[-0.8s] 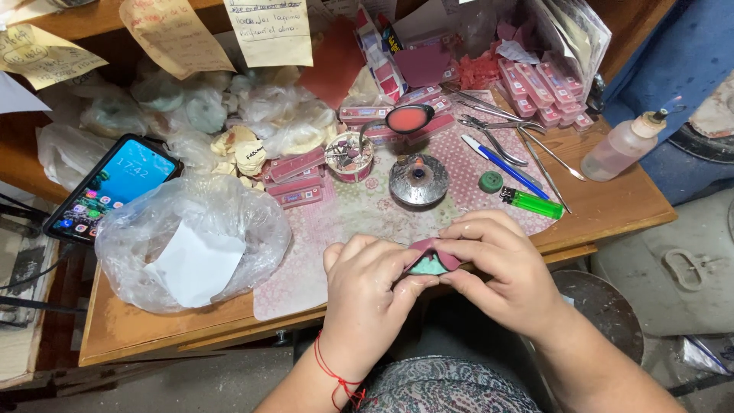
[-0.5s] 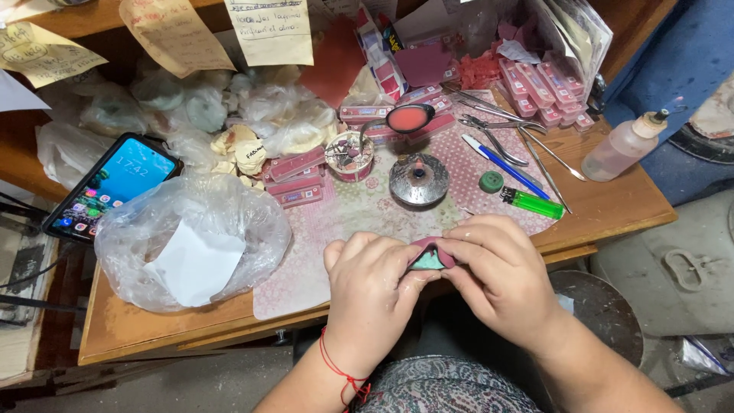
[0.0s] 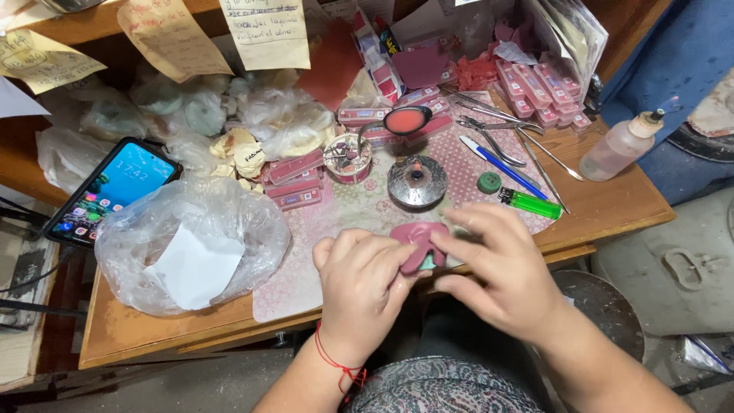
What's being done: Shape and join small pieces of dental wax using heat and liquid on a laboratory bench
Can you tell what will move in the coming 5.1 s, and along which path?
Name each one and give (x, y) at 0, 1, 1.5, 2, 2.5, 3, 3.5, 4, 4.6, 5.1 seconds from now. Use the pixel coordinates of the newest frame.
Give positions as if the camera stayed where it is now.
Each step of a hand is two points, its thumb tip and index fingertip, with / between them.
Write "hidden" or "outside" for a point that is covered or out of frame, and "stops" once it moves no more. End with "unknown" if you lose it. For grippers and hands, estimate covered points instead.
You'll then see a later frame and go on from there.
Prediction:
green dental cast with pink wax sheet: (420, 245) (430, 268) (440, 283) (427, 274) (421, 245) (423, 224) (420, 217) (421, 222) (408, 214) (412, 230)
translucent plastic alcohol torch bottle: (616, 149) (616, 149) (616, 149) (616, 149) (616, 149) (580, 187) (479, 242) (480, 240) (473, 254) (641, 164)
left hand: (419, 262)/(416, 252) (428, 272)/(423, 261) (426, 287)/(432, 268) (431, 278)/(430, 256) (415, 237)/(421, 227) (406, 221)/(420, 212) (404, 215)/(414, 203) (407, 218)/(418, 210) (392, 211)/(406, 196) (398, 223)/(412, 212)
right hand: (440, 284)/(434, 235) (437, 275)/(442, 213) (452, 296)/(460, 230) (440, 271)/(454, 219) (628, 161)/(716, 142) (546, 206)/(596, 177) (460, 267)/(486, 224) (460, 258)/(486, 220) (456, 276)/(478, 236) (608, 177)/(649, 149)

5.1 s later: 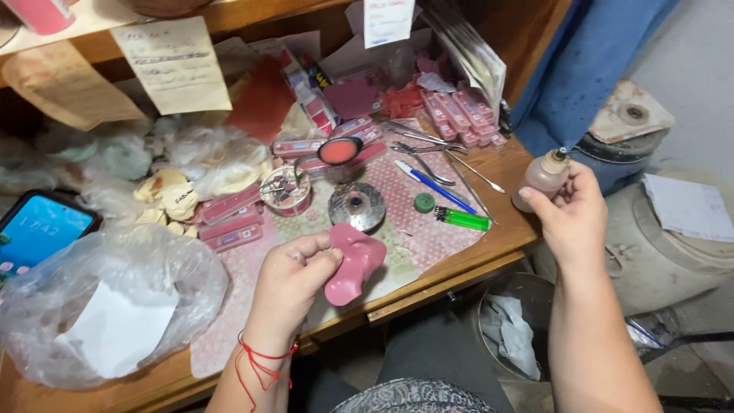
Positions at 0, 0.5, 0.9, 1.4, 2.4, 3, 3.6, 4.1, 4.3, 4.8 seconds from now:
green dental cast with pink wax sheet: (353, 262) (367, 267) (382, 278) (388, 292) (388, 312) (383, 315) (379, 310) (376, 297) (371, 292) (367, 287)
translucent plastic alcohol torch bottle: (542, 181) (529, 169) stops
left hand: (338, 256)/(352, 244) (353, 255)/(362, 253) (372, 269)/(375, 264) (386, 290)/(378, 288) (381, 310)/(385, 299) (378, 306)/(378, 294) (383, 296)/(373, 269) (389, 329)/(382, 297) (385, 310)/(383, 290) (377, 303)/(378, 280)
right hand: (524, 192)/(552, 165) (552, 176)/(589, 159) (382, 285)/(375, 255) (398, 307)/(402, 284) (406, 317)/(399, 306) (400, 310)/(397, 311) (404, 331)/(388, 306) (401, 306)/(390, 274) (399, 298)/(394, 262) (390, 303)/(383, 264)

